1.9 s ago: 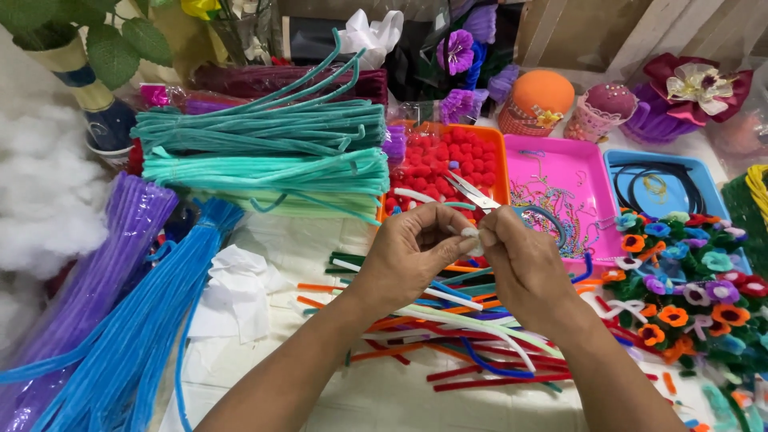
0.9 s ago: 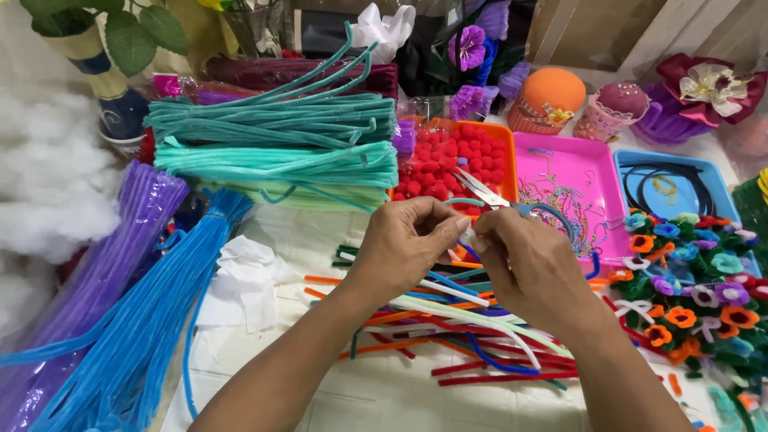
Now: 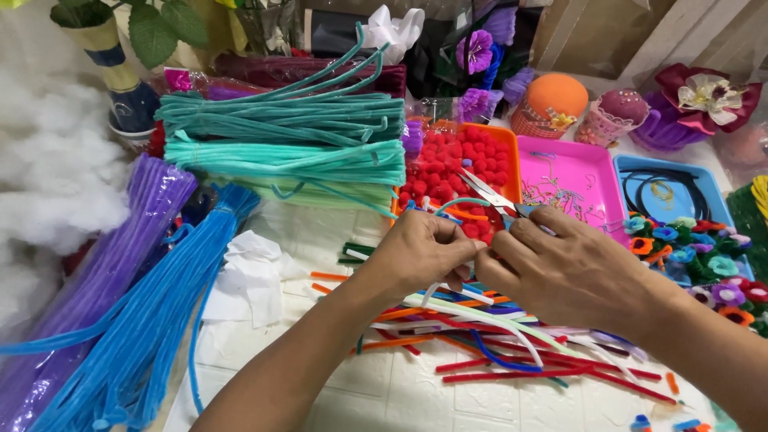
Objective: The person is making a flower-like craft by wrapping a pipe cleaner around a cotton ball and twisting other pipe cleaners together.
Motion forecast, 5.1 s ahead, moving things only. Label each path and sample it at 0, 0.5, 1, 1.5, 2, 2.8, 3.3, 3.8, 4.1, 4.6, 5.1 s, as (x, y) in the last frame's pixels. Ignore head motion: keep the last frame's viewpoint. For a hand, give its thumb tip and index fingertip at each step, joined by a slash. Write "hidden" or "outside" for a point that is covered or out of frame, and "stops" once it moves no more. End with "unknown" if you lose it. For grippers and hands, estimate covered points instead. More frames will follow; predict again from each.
white pipe cleaner flower: (470, 262) (493, 237) (498, 241) (500, 236) (509, 251) (489, 222) (487, 217) (488, 222) (489, 225) (486, 224) (480, 222)
left hand: (486, 242)/(473, 265) (495, 228)/(497, 234) (499, 237)/(501, 233) (500, 249)/(499, 231) (507, 247)/(509, 240) (493, 220)/(499, 213) (486, 209)/(489, 200) (488, 214)/(489, 210) (491, 218)/(489, 212) (487, 214)/(487, 211) (481, 211)/(483, 209)
right hand: (488, 255)/(498, 259) (509, 242)/(514, 250) (509, 244)/(516, 253) (522, 239)/(516, 250) (526, 249)/(519, 266) (500, 233)/(497, 228) (492, 226)/(489, 227) (501, 233)/(487, 235) (499, 234)/(486, 239) (491, 230)/(479, 240) (483, 232)/(470, 237)

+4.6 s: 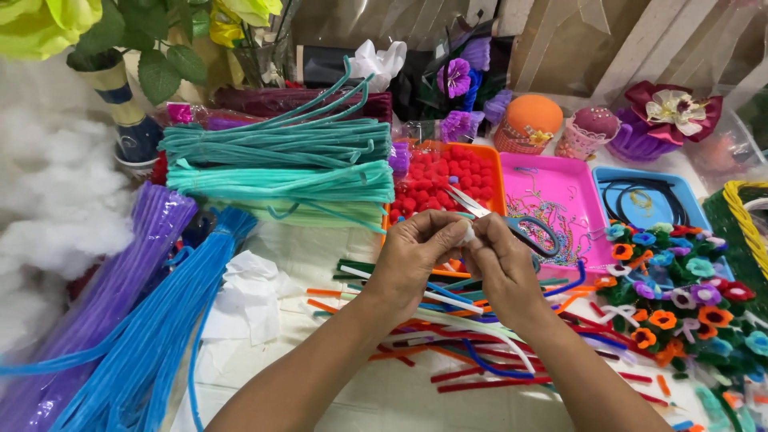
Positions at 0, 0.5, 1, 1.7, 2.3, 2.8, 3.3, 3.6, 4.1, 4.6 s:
white pipe cleaner flower: (468, 233) (463, 231) (454, 226) (457, 240) (467, 243) (463, 241) (459, 218) (474, 225) (472, 227) (461, 230)
left hand: (468, 223)/(469, 220) (463, 221)/(465, 219) (456, 216)/(455, 217) (459, 232)/(460, 223) (459, 223)/(461, 235) (458, 222)/(461, 233) (457, 208)/(455, 216) (474, 222)/(476, 217) (466, 236)/(476, 220) (453, 244)/(467, 227)
right hand: (474, 238)/(463, 249) (467, 240)/(455, 246) (459, 237)/(450, 244) (465, 242)/(461, 249) (475, 245)/(468, 252) (472, 245)/(464, 251) (478, 231)/(473, 228) (487, 226)/(484, 231) (485, 235)/(479, 242) (474, 235)/(477, 237)

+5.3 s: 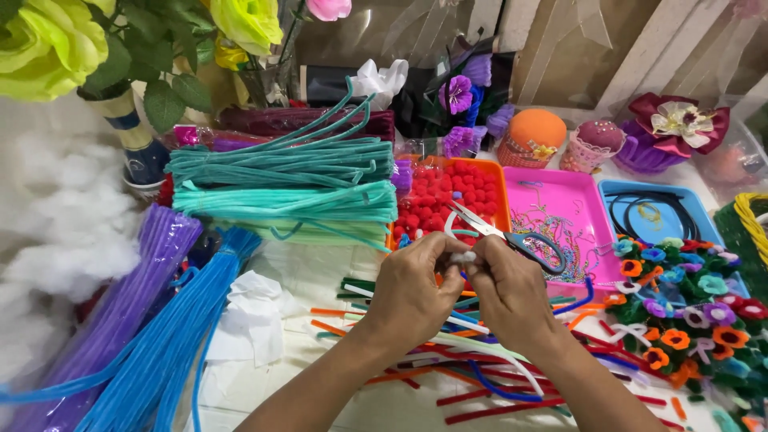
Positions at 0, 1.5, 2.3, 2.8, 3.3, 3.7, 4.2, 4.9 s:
white pipe cleaner flower: (463, 257) (462, 282) (472, 275) (467, 258) (488, 282) (499, 299) (479, 297) (482, 290)
left hand: (455, 267)/(468, 250) (449, 291)/(457, 271) (470, 264)/(474, 267) (468, 257)/(469, 250) (485, 285)/(490, 273) (499, 312)/(501, 292) (481, 308)/(479, 282) (480, 307)/(483, 278)
right hand: (477, 263)/(475, 269) (467, 287)/(473, 296) (468, 276)/(449, 277) (489, 261)/(481, 260) (497, 280)/(485, 280) (512, 305)/(497, 299) (494, 298)/(493, 304) (497, 294)/(491, 307)

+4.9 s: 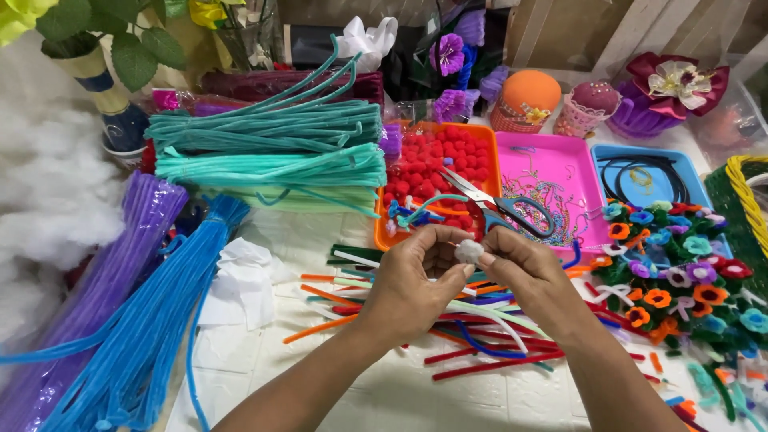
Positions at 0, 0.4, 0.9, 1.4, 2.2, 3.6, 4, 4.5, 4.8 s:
white pipe cleaner flower: (469, 253) (465, 262) (466, 255) (469, 261) (459, 251) (453, 252) (450, 247) stops
left hand: (466, 269)/(471, 241) (459, 275)/(472, 250) (469, 270)/(474, 246) (466, 258)/(469, 254) (449, 245)/(464, 236) (454, 239)/(458, 250) (447, 227)/(456, 249) (453, 245)/(458, 244) (447, 246)/(452, 236)
right hand: (485, 257)/(479, 270) (478, 262)/(474, 276) (476, 252)/(452, 241) (486, 256)/(479, 267) (477, 248)/(455, 245) (457, 246)/(448, 255) (455, 248)/(448, 257) (453, 251)/(448, 256) (462, 250)/(442, 243)

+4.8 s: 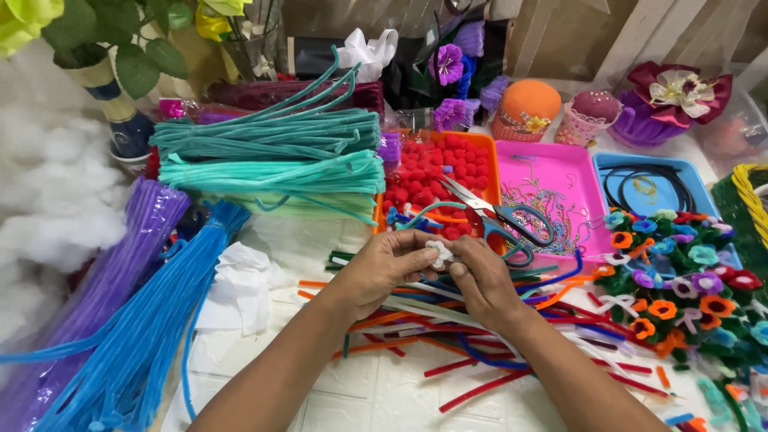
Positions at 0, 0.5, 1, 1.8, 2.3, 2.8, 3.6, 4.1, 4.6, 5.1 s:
white pipe cleaner flower: (439, 254) (446, 268) (453, 263) (414, 271) (420, 278) (416, 291) (414, 317) (392, 295) (376, 281) (363, 271)
left hand: (441, 253)/(447, 243) (448, 266)/(455, 260) (435, 284)/(450, 261) (416, 278)/(422, 261) (421, 292)/(428, 268) (416, 301)/(426, 284) (418, 330)/(427, 321) (400, 305)/(406, 301) (385, 289)/(392, 283) (372, 284)/(374, 279)
right hand: (456, 257)/(437, 250) (458, 262)/(445, 272) (458, 264)/(451, 266) (447, 267)/(428, 254) (430, 279)/(434, 292) (430, 278)/(414, 266) (425, 319)/(422, 337) (414, 329)/(419, 349) (430, 298)/(429, 291) (453, 221)/(458, 230)

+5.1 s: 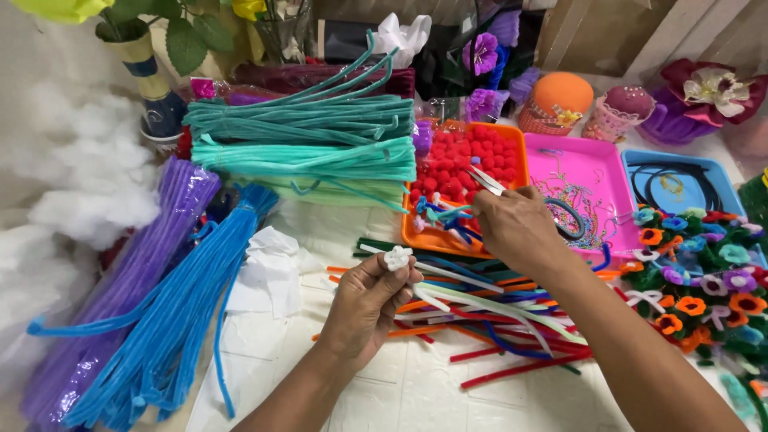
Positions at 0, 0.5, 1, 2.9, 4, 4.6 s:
white pipe cleaner flower: (397, 258) (372, 241) (391, 249) (392, 258) (397, 257) (366, 234)
left hand: (407, 271)/(408, 266) (380, 247)/(387, 242) (399, 257)/(403, 250) (403, 265)/(407, 261) (403, 267)/(412, 261) (374, 243)/(384, 238)
right hand: (482, 212)/(486, 220) (475, 258)/(473, 248) (454, 296)/(465, 299) unknown

